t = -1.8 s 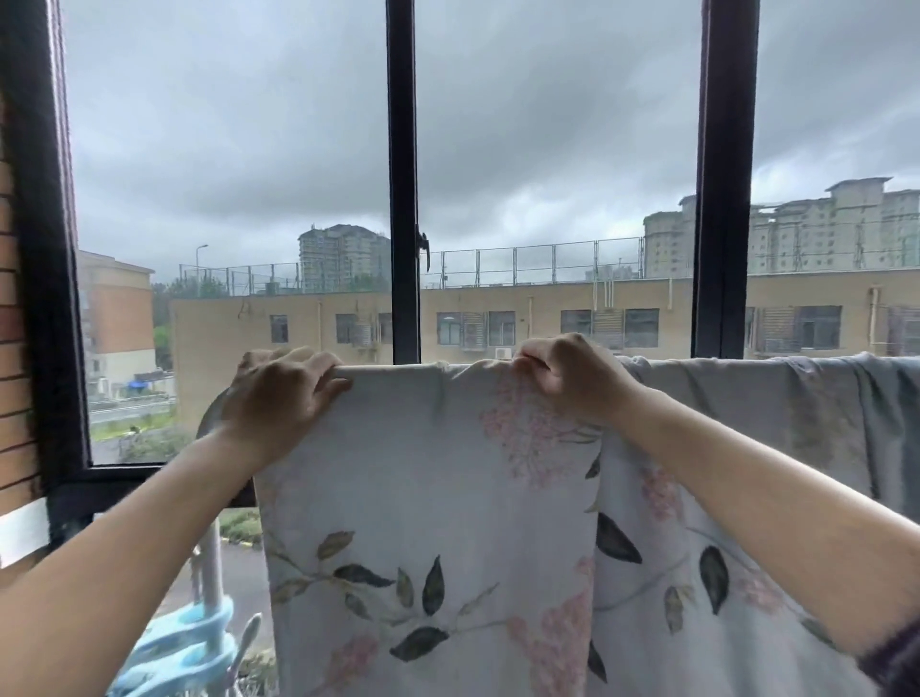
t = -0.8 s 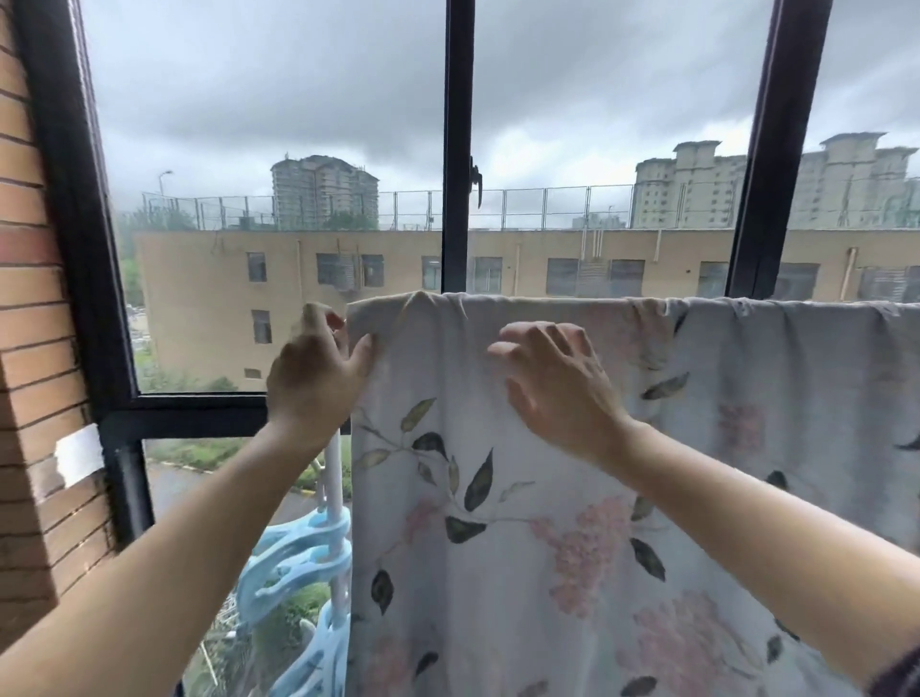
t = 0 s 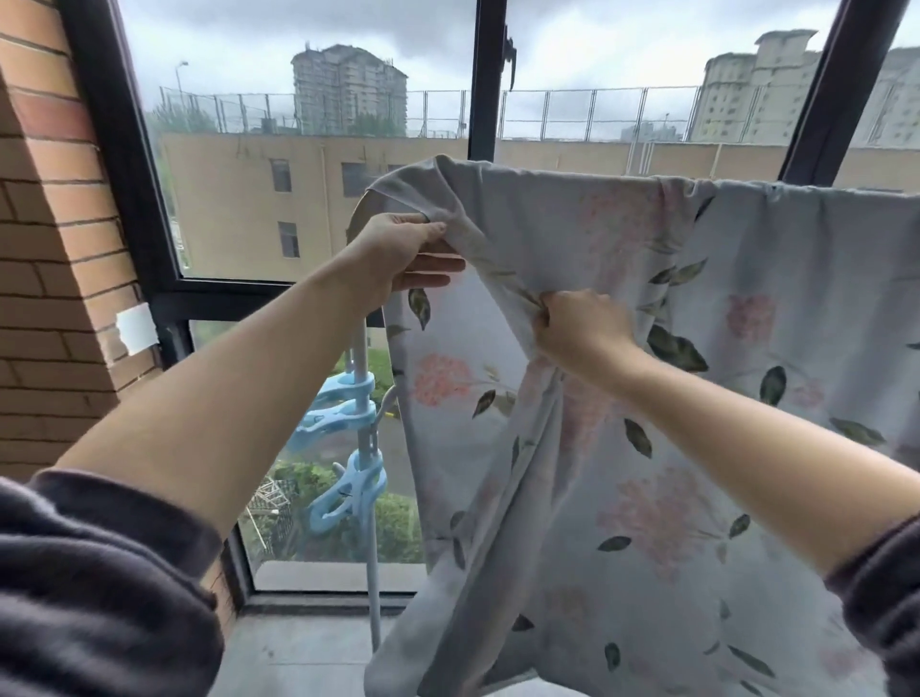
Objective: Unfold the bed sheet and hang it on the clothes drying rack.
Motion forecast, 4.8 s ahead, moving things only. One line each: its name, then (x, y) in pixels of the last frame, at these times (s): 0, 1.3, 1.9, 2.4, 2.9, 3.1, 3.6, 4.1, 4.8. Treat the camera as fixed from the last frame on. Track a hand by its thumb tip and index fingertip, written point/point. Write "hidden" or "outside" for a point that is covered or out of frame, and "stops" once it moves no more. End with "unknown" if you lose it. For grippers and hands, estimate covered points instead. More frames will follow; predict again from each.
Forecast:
floral bed sheet: (647, 438) (472, 375) (427, 346) (410, 340) (410, 337) (408, 346) (418, 327) (396, 302) (459, 327)
left hand: (443, 229)/(458, 233) (259, 135)/(278, 162) (189, 65)/(207, 79) (162, 133)/(188, 140) (163, 159)/(187, 205) (142, 197)/(176, 207) (185, 185)/(176, 164) (108, 82)/(116, 79) (217, 194)/(212, 171)
right hand: (548, 305)/(550, 320) (428, 183)/(441, 165) (423, 148)/(428, 162) (388, 146)/(391, 166) (399, 147)/(414, 183) (402, 147)/(416, 179) (407, 151)/(415, 184) (421, 109)/(422, 133) (412, 138)/(440, 181)

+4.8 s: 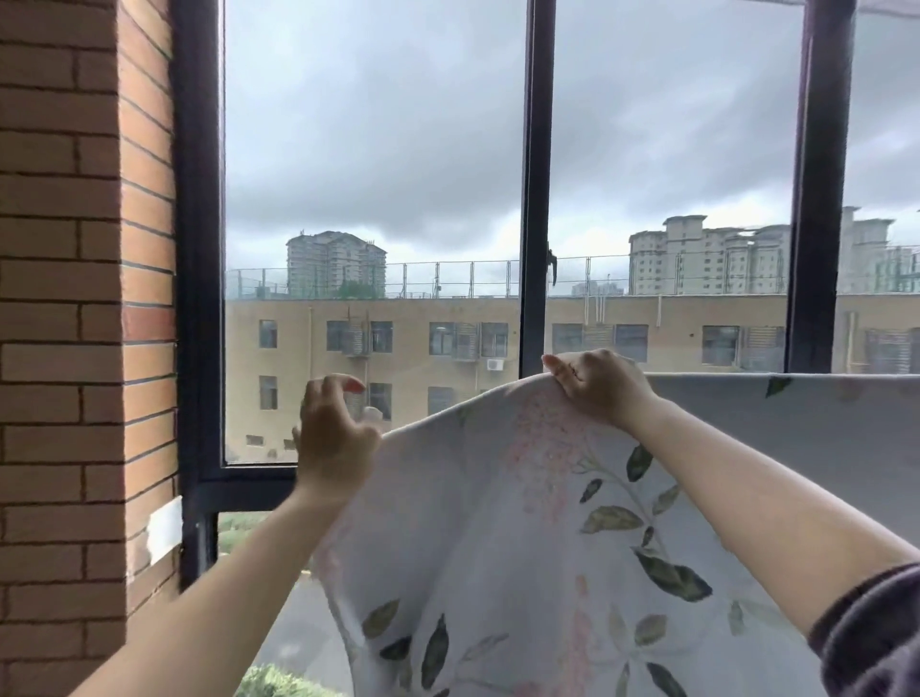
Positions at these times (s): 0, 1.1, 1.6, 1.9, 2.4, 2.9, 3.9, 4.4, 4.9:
floral bed sheet: (625, 539) (768, 525) (756, 520) (758, 526) (876, 535) outside outside outside outside
left hand: (364, 411)/(362, 389) (629, 362)/(608, 397) (720, 366)/(694, 401) (709, 361)/(685, 391) (730, 361)/(698, 393) (886, 370)/(857, 399) outside outside outside
right hand: (547, 352)/(580, 389) (792, 357)/(786, 381) (797, 361)/(805, 398) (860, 362)/(863, 395) outside outside outside outside outside

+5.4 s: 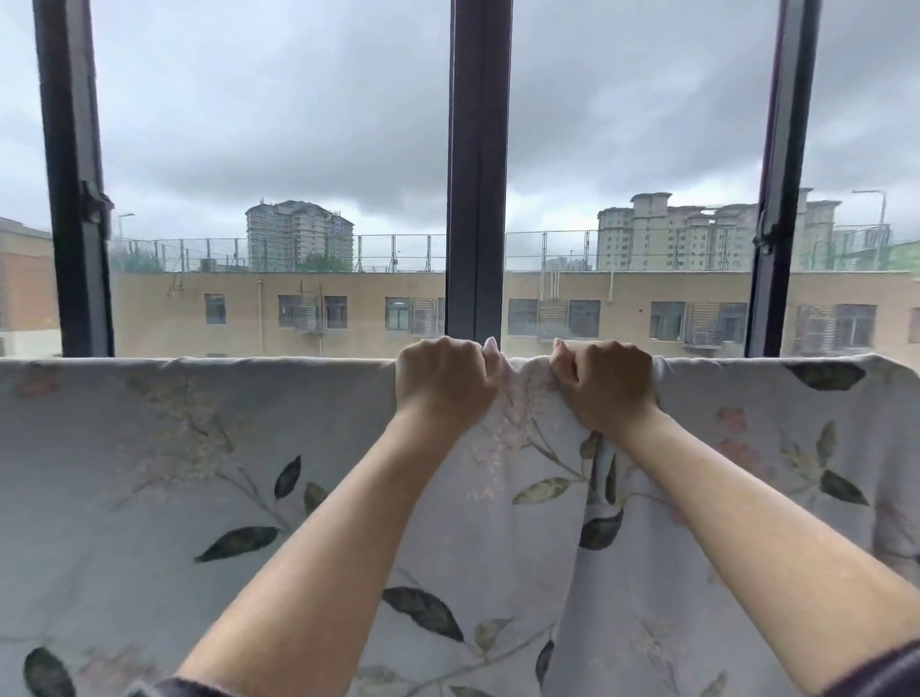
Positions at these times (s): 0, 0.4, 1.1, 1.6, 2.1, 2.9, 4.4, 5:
floral bed sheet: (460, 532) (512, 508) (649, 521) (682, 513) (801, 534) (853, 539) (855, 608) (797, 578)
left hand: (493, 336)/(466, 367) (500, 336)/(475, 366) (588, 346)/(571, 388) (609, 336)/(584, 368) (849, 361)/(802, 362) (864, 352)/(831, 360) outside outside
right hand: (562, 339)/(576, 378) (657, 339)/(666, 379) (709, 353)/(717, 379) (778, 363)/(770, 363) (917, 383)/(891, 376) outside outside outside

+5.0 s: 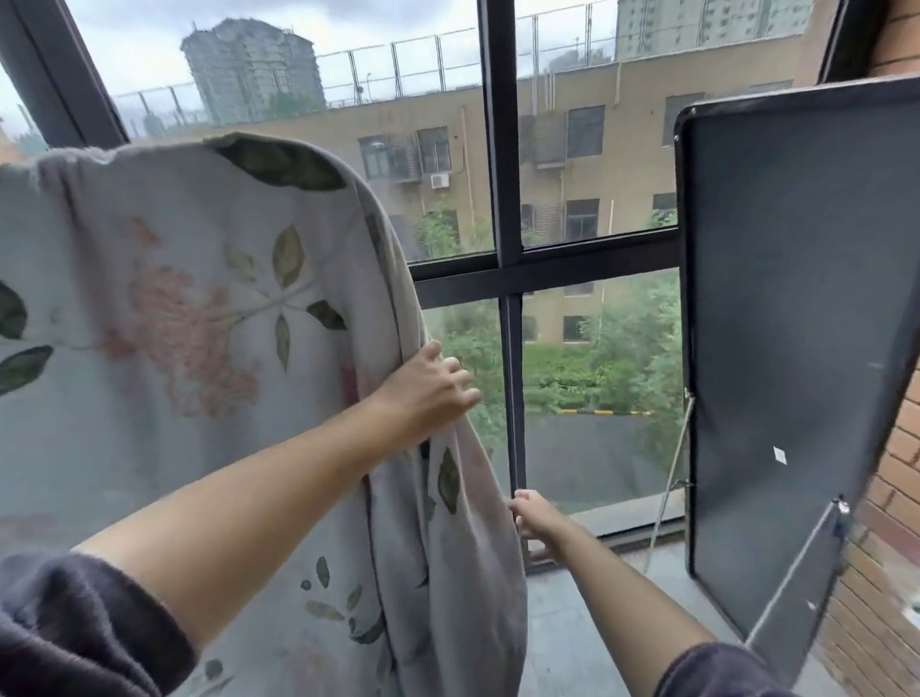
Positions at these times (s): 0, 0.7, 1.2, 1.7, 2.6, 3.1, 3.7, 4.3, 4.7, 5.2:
floral bed sheet: (252, 417) (249, 447) (338, 454) (468, 473) (522, 461) (570, 436) (353, 390) (188, 380) (138, 347) (38, 330)
left hand: (436, 395)/(456, 396) (432, 519)/(442, 531) (502, 471)/(520, 461) (598, 354)/(602, 358) (634, 339)/(638, 346) (604, 268)/(577, 270) (318, 149)/(315, 139) (263, 132)/(280, 143) (87, 15)/(120, 40) outside
right hand: (507, 512)/(518, 510) (522, 557)/(511, 603) (637, 476)/(626, 471) (734, 442)/(731, 445) (800, 437)/(764, 443) outside (741, 389)/(717, 389) (357, 230)/(356, 244) (289, 95)/(276, 106) (84, 118)/(139, 156)

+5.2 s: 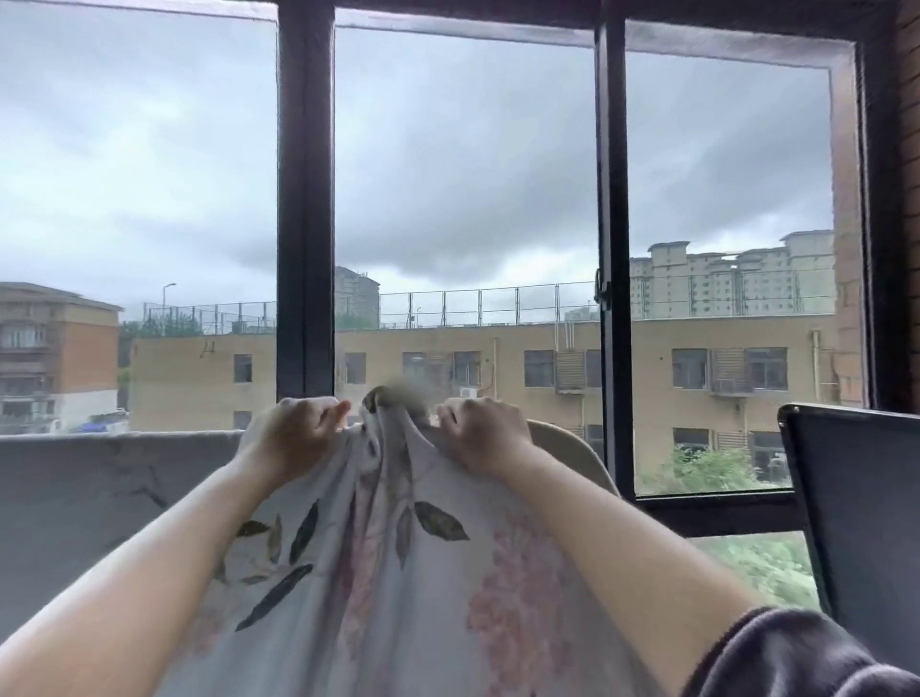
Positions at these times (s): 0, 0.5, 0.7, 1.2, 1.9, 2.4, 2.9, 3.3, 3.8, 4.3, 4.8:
floral bed sheet: (352, 560) (326, 575) (263, 585) (170, 602) (243, 605) (374, 599) (324, 596) (197, 597) outside outside outside
left hand: (349, 399)/(334, 437) (181, 406)/(159, 452) (82, 410)/(60, 463) (28, 410)/(26, 436) (202, 403)/(189, 436) (411, 407)/(393, 427) (301, 413)/(285, 434) (108, 419)/(113, 425) outside outside outside
right hand: (439, 405)/(448, 426) (439, 410)/(451, 424) (448, 400)/(455, 412) (514, 426)/(518, 429) (606, 498)/(587, 500) (621, 514)/(642, 524) (499, 409)/(510, 437) (352, 412)/(382, 440) (143, 412)/(193, 449) (69, 412)/(103, 460) outside

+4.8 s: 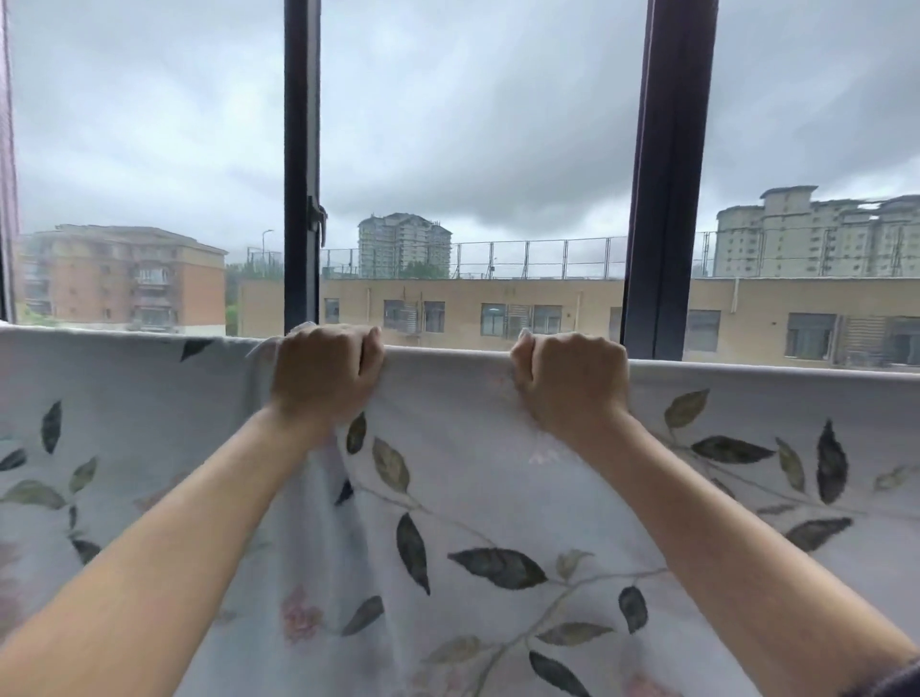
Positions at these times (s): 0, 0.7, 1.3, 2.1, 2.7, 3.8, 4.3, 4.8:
floral bed sheet: (453, 525) (234, 513) (168, 537) outside outside outside outside outside
left hand: (370, 329)/(356, 370) (159, 305)/(163, 345) (33, 304)/(53, 335) outside outside outside outside outside
right hand: (519, 323)/(548, 362) (317, 314)/(347, 375) (262, 309)/(313, 359) outside outside outside outside outside

